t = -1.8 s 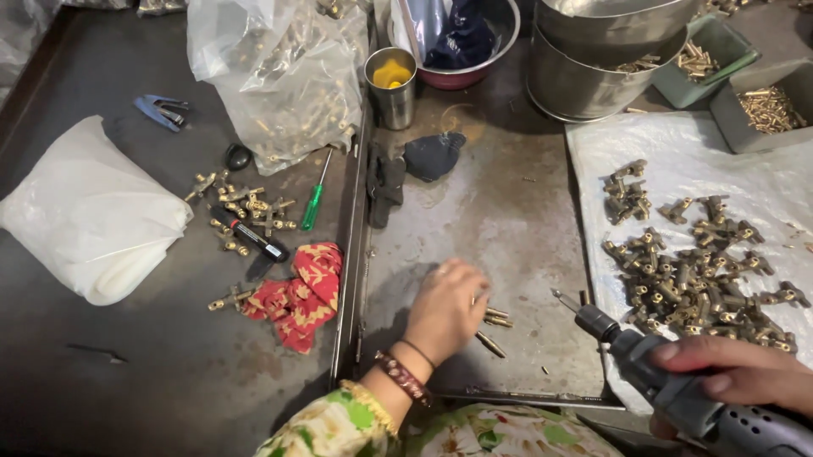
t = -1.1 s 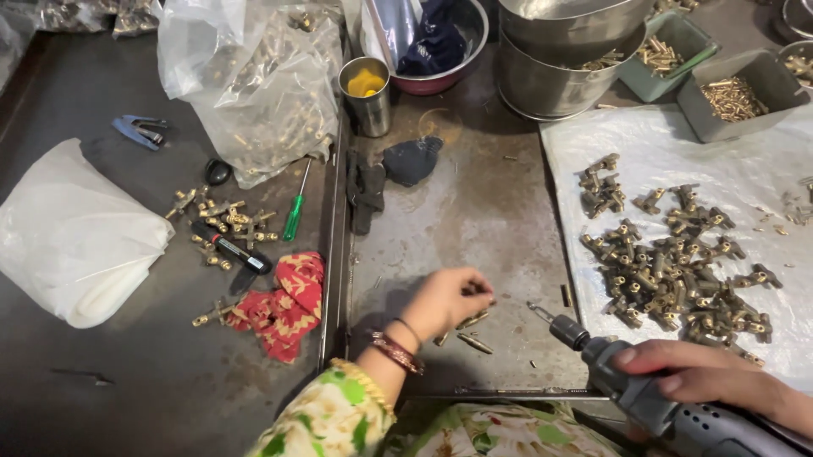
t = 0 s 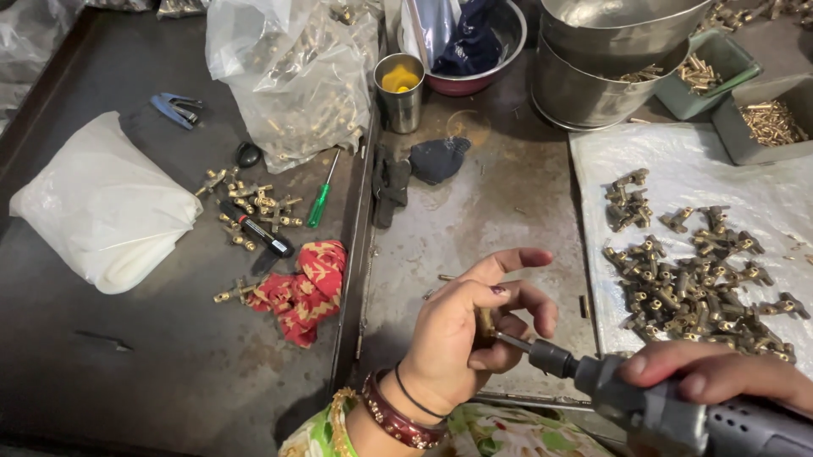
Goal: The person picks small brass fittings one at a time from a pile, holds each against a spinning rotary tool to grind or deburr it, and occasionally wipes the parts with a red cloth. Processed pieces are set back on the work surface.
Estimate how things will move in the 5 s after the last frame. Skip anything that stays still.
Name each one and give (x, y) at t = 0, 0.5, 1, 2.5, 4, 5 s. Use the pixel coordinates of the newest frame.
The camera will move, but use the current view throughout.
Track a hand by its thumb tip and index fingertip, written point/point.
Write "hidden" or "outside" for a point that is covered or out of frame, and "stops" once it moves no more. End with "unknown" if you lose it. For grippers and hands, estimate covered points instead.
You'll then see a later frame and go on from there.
grey rotary tool: (661, 409) (666, 400) (661, 396) (724, 400) (667, 404) (683, 393)
small brass pin: (485, 322) (485, 317) (481, 317) (500, 293) hidden hidden
small brass pin: hidden hidden hidden hidden (510, 304) (469, 301)
left hand: (495, 288)/(542, 258) (496, 281)/(543, 251) (490, 283)/(527, 240) (499, 281)/(512, 281) (512, 278)/(526, 263) (485, 304)/(479, 293)
right hand: (719, 430)/(694, 379) (720, 412)/(700, 365) (707, 409)/(674, 358) (721, 449)/(742, 362) (674, 451)/(665, 372) (661, 424)/(689, 357)

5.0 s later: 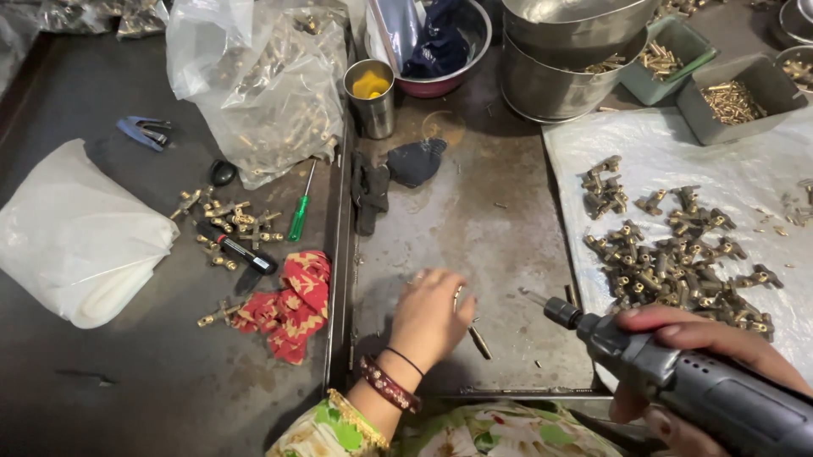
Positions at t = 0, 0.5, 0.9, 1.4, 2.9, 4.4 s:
grey rotary tool: (667, 372) (647, 370) (630, 379) (610, 384) (591, 401) (546, 411)
small brass pin: hidden hidden (476, 304) (459, 297) (460, 312) (472, 333)
left hand: (473, 300)/(466, 290) (487, 329)/(479, 327) (476, 279)/(480, 281) (463, 267)/(490, 275) (452, 278)/(484, 254) (480, 308)/(499, 274)
right hand: (648, 404)/(669, 336) (628, 399)/(643, 335) (640, 407)/(628, 346) (617, 424)/(604, 353) (630, 427)/(590, 379) outside/(546, 424)

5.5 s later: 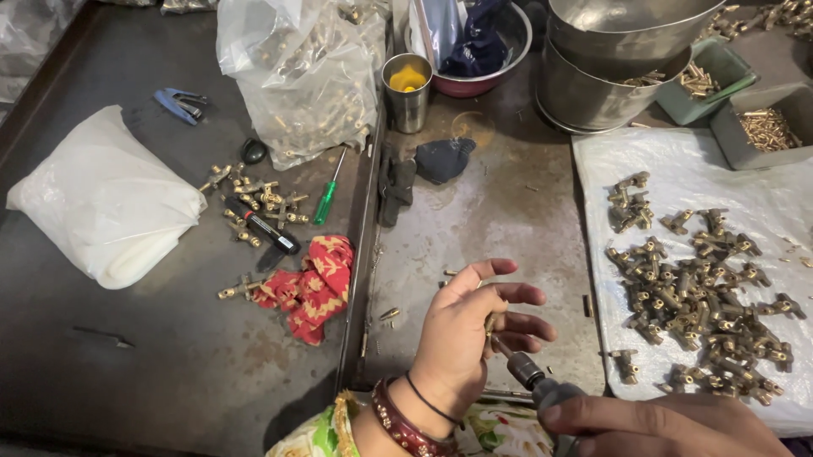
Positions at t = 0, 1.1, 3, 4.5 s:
grey rotary tool: (563, 409) (562, 409) hidden (641, 343)
left hand: (494, 287)/(510, 269) (506, 302)/(521, 275) (507, 292)/(516, 269) (301, 298)/(287, 282)
right hand: outside/(598, 439) outside/(569, 415) unknown

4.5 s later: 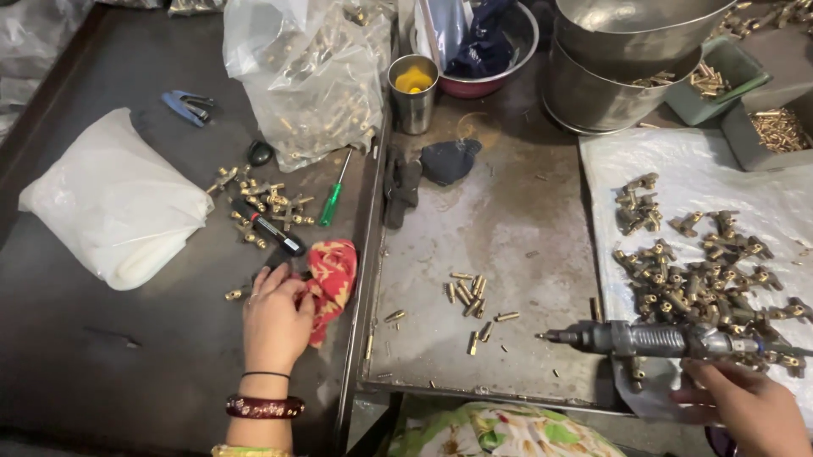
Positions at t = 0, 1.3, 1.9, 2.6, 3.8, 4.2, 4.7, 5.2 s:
red patterned cloth: (325, 286) (509, 218) (426, 315) (557, 269) (517, 317) (517, 331) (548, 342) (558, 305)
small brass pin: hidden hidden hidden hidden (490, 313) (497, 331) (514, 337) (518, 320)
left hand: (311, 295)/(298, 279) (377, 267)/(470, 227) (368, 253)/(441, 214) (391, 236)/(418, 211) (500, 324)/(505, 314) (503, 335)/(517, 332) (515, 336)/(515, 340) (509, 335)/(512, 326)
right hand: (702, 367)/(689, 368) (506, 225)/(490, 206) (429, 329)/(403, 288) (577, 240)/(554, 236) (539, 337)/(538, 306) (532, 360)/(528, 327) (539, 333)/(538, 337) (579, 309)/(566, 297)

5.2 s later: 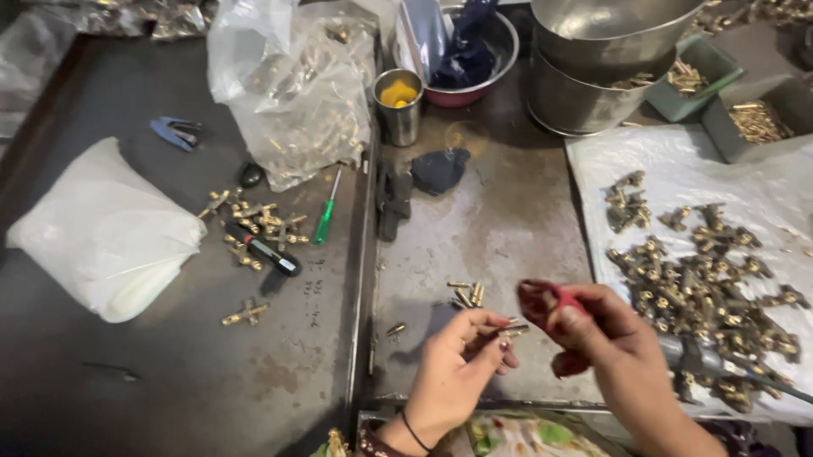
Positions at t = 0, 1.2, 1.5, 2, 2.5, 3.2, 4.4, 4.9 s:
red patterned cloth: (550, 314) (516, 352) (502, 342) (550, 319) (525, 343) (537, 337) (510, 340) (539, 338)
small brass pin: (512, 330) (496, 321) (499, 324) (505, 330) (508, 337) (512, 349) hidden (490, 343)
left hand: (504, 346)/(506, 337) (498, 332)/(486, 332) (481, 312)/(488, 332) (494, 327)/(489, 339) (490, 322)/(485, 333) (502, 350)/(499, 342) (492, 328)/(489, 330) (474, 331)/(483, 344)
right hand: (571, 315)/(558, 303) (511, 328)/(512, 333) (503, 356)/(506, 343) (559, 288)/(550, 291) (517, 340)/(512, 326) (534, 302)/(530, 311) (511, 329)/(509, 334) (545, 302)/(538, 312)

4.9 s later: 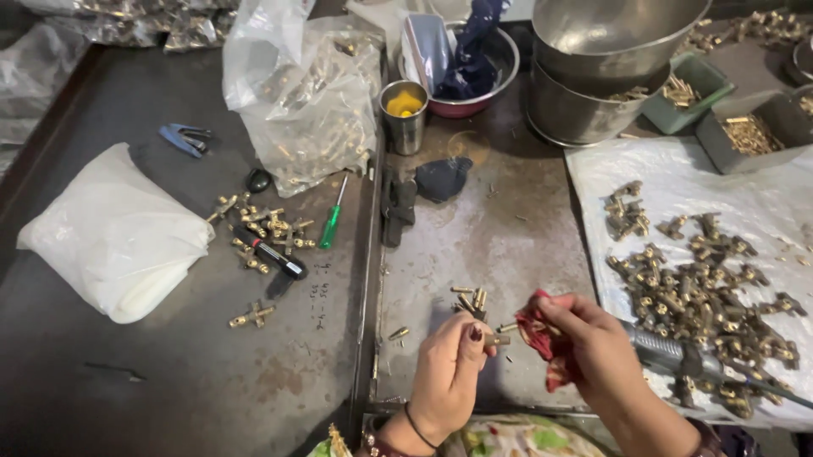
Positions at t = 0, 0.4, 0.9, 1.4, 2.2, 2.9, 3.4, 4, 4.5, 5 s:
red patterned cloth: (544, 336) (507, 333) (584, 313) (596, 288) (645, 245) (637, 288) (723, 217) (675, 295) (614, 362) (604, 332)
small brass pin: hidden hidden hidden (566, 283) (597, 230) hidden hidden hidden hidden hidden
brass valve fitting: hidden hidden hidden hidden hidden (633, 251) (707, 184) (753, 194) stops
small brass pin: hidden hidden hidden hidden hidden hidden hidden hidden (477, 303) (564, 323)
left hand: (482, 327)/(490, 341) (488, 316)/(494, 334) (490, 295)/(493, 321) (561, 270)/(567, 301) (586, 234)/(588, 221) (608, 257)/(612, 240) (522, 221)/(515, 209) (461, 293)/(463, 288) (477, 309)/(475, 299) (575, 333)/(582, 335)
right hand: (549, 301)/(542, 311) (508, 353)/(500, 325) (593, 286)/(576, 307) (587, 296)/(582, 292) (631, 214)/(631, 217) (623, 253)/(621, 265) (718, 181)/(714, 193) (697, 248)/(681, 257) (624, 375)/(609, 370) (600, 348)/(602, 324)

